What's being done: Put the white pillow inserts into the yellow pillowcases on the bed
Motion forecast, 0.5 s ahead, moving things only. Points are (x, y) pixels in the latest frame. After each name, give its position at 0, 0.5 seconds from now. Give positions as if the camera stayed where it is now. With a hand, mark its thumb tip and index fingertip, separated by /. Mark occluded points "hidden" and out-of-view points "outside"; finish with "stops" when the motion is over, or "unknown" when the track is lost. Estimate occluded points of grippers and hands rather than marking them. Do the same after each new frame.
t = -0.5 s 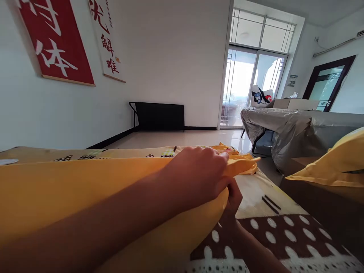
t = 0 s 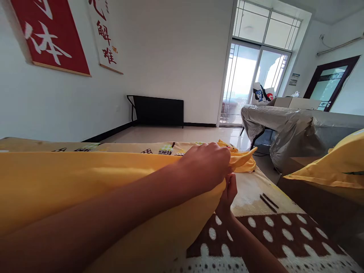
right hand: (226, 177)/(224, 186) (226, 173)/(223, 172)

